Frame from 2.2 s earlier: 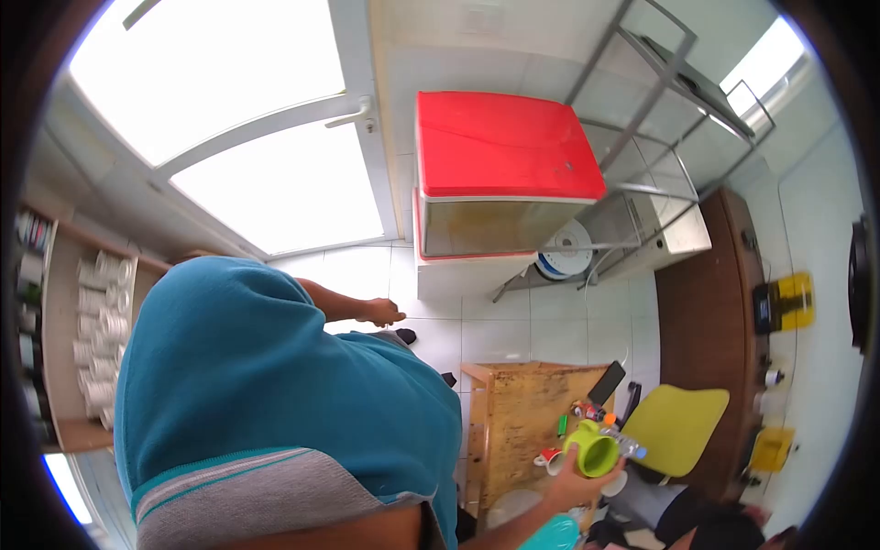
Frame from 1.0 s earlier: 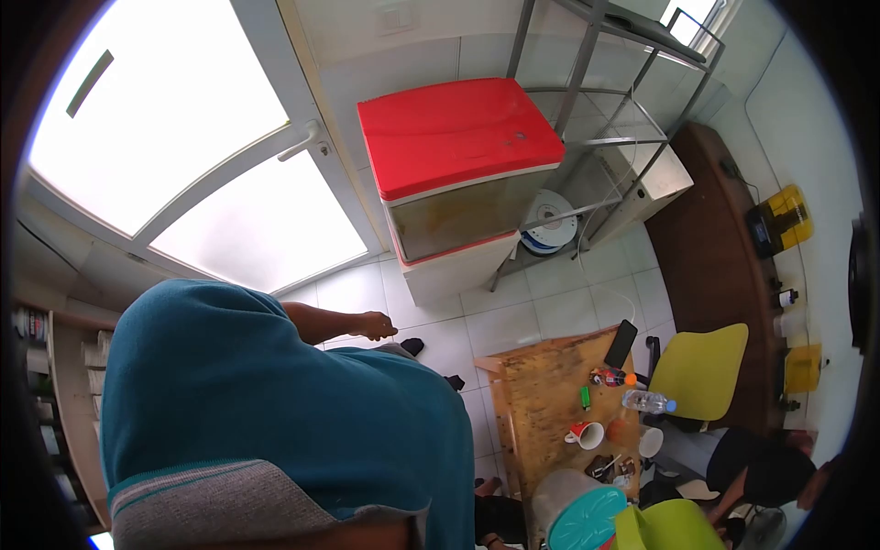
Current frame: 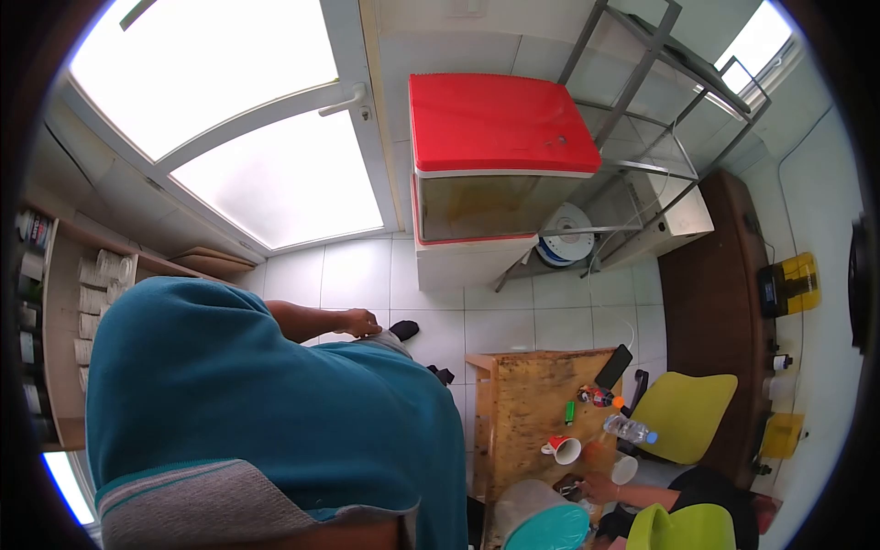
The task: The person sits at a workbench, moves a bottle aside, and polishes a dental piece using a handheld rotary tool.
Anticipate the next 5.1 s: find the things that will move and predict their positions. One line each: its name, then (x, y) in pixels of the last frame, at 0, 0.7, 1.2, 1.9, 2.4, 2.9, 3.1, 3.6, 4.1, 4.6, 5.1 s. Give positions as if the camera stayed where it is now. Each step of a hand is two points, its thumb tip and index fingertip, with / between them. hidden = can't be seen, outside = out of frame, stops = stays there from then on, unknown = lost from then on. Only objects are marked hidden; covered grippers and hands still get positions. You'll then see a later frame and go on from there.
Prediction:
green plastic mug: (683, 531) (637, 418) (544, 392) hidden hidden hidden hidden hidden hidden hidden hidden
left hand: (383, 330)/(376, 332) (345, 356)/(341, 359) (232, 329)/(242, 330) unknown
right hand: (583, 499)/(573, 480) (597, 432)/(673, 397) (541, 390)/(570, 383) (397, 305)/(408, 281) (309, 323)/(310, 302) (285, 354)/(283, 340) (281, 361)/(283, 354) (122, 486)/(130, 484) unknown

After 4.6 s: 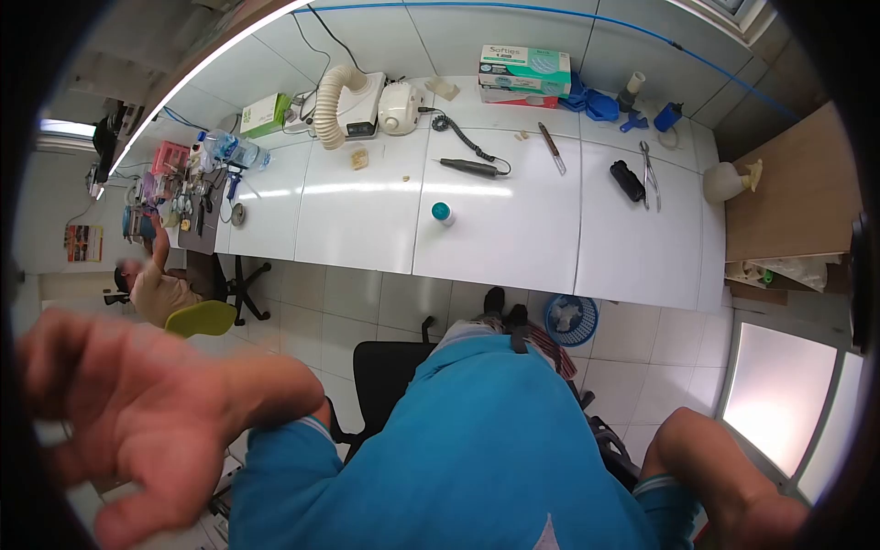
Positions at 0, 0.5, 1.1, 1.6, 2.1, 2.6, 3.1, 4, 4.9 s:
white bottle with teal cap: (443, 213) (443, 213) (443, 213) (443, 213) (443, 213) (443, 213) (443, 213) (443, 213) (495, 112)

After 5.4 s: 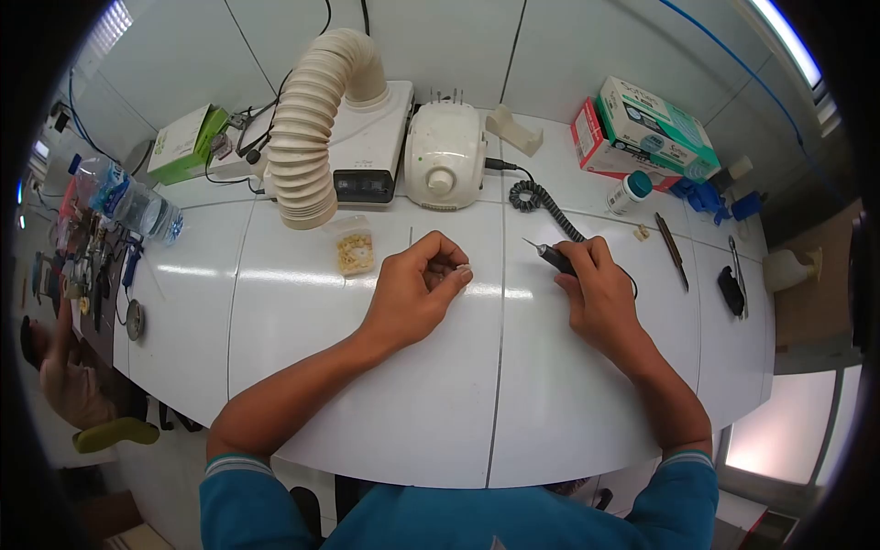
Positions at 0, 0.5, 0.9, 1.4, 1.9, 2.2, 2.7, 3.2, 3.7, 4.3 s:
small ivory dental piece: (463, 268) (466, 274) (470, 281) (470, 284) (472, 288) (472, 288) (470, 285) (463, 272) (470, 282) (469, 283)
black rotary handpiece with coiled cord: (567, 265) (536, 276) (529, 289) stops
left hand: (467, 275)/(464, 266) (476, 280)/(468, 261) (472, 287)/(468, 266) (480, 289)/(471, 268) (479, 295)/(470, 272) (478, 293)/(470, 271) (469, 286)/(469, 269) (460, 271)/(465, 257) (469, 282)/(471, 265) (469, 284)/(472, 268)
right hand: (561, 277)/(560, 249) (515, 282)/(535, 277) (512, 294)/(533, 288) stops

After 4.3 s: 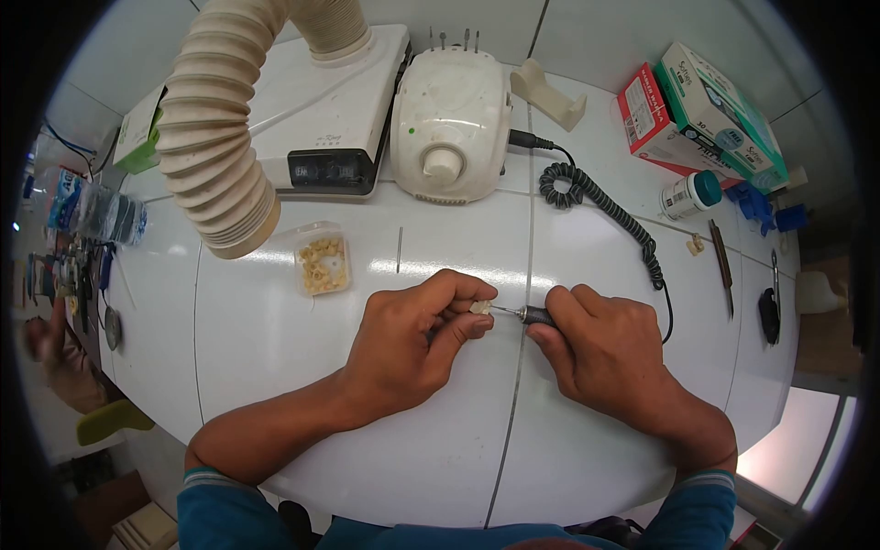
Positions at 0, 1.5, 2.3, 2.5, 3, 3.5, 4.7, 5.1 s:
small ivory dental piece: (480, 307) (479, 309) (481, 309) (480, 309) (476, 306) (472, 301) (465, 294) (465, 291)
left hand: (479, 317)/(485, 295) (475, 319)/(481, 299) (466, 311)/(489, 299) (465, 311)/(488, 298) (470, 313)/(479, 293) (471, 312)/(470, 291) stops

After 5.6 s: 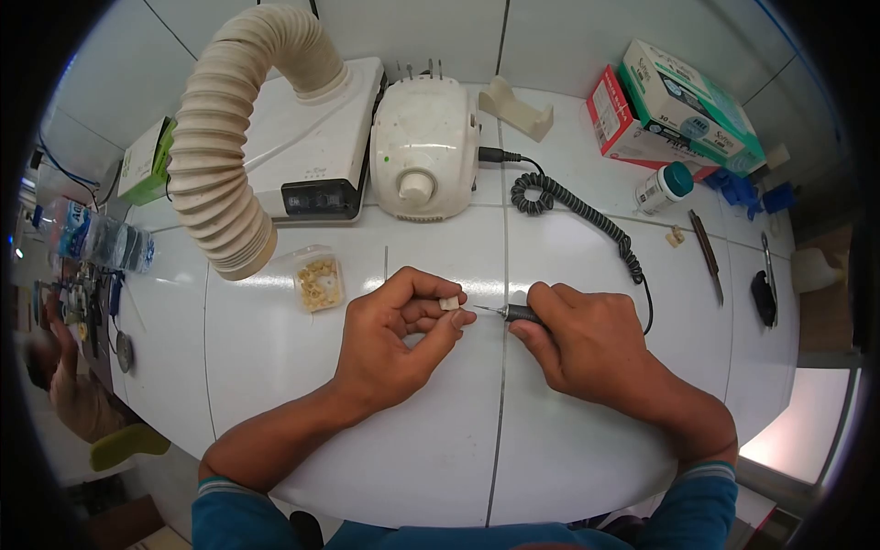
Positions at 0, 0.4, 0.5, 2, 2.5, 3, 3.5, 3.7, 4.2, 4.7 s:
small ivory dental piece: (448, 302) (457, 306) (459, 311) (466, 318) stops
left hand: (457, 319)/(453, 294) (458, 324)/(458, 297) (462, 329)/(459, 301) (468, 335)/(463, 308) (469, 335)/(464, 308) (469, 337)/(460, 312) (467, 339)/(459, 314) (467, 338)/(459, 315) (467, 339)/(456, 316) (470, 334)/(466, 307)
right hand: (514, 329)/(545, 318) (517, 331)/(547, 322) (518, 334)/(548, 325) (512, 337)/(545, 327) (512, 337)/(546, 329) (523, 332)/(544, 324) (529, 322)/(550, 324) (533, 320)/(552, 322) (530, 321)/(550, 323) (517, 337)/(550, 327)

